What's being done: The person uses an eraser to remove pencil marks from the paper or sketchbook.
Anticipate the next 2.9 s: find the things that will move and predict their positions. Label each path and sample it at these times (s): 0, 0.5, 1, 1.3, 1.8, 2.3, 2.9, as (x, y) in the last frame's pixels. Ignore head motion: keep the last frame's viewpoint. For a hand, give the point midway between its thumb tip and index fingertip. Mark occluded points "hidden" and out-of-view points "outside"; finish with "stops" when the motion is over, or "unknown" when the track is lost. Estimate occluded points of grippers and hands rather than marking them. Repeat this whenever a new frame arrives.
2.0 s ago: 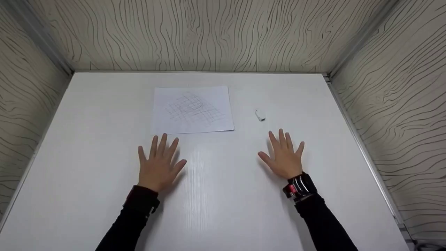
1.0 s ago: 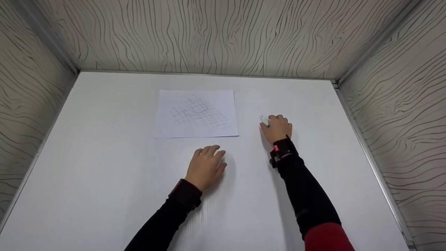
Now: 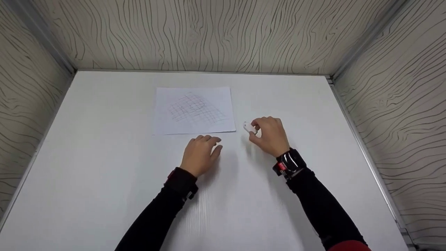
small white eraser: (249, 128) (230, 146) (230, 148) (234, 151) (234, 151) (240, 150) (247, 150)
white paper sheet with pencil marks: (194, 110) (194, 110) (194, 110) (194, 110) (194, 110) (203, 115) (223, 128)
left hand: (226, 150) (232, 153) (234, 155) (222, 151) (185, 141) (192, 148) (216, 165)
right hand: (257, 136) (239, 152) (234, 157) (238, 160) (238, 160) (242, 157) (251, 158)

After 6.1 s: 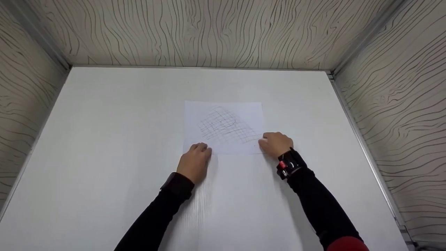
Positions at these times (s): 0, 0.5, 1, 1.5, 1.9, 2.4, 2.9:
small white eraser: hidden hidden hidden hidden hidden (243, 145) (230, 143)

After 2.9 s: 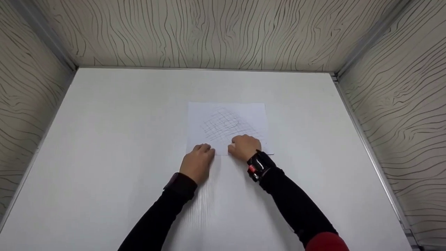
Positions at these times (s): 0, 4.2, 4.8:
right hand: (238, 151) (257, 142) (266, 139)

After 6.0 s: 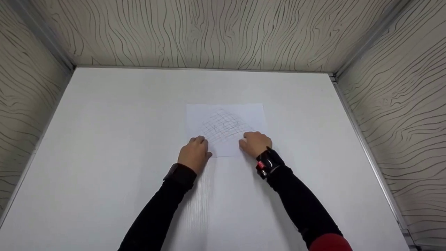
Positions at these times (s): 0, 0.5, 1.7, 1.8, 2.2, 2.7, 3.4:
right hand: (248, 147) (227, 147) (253, 145) (237, 144) (250, 145) (230, 146) (235, 144)

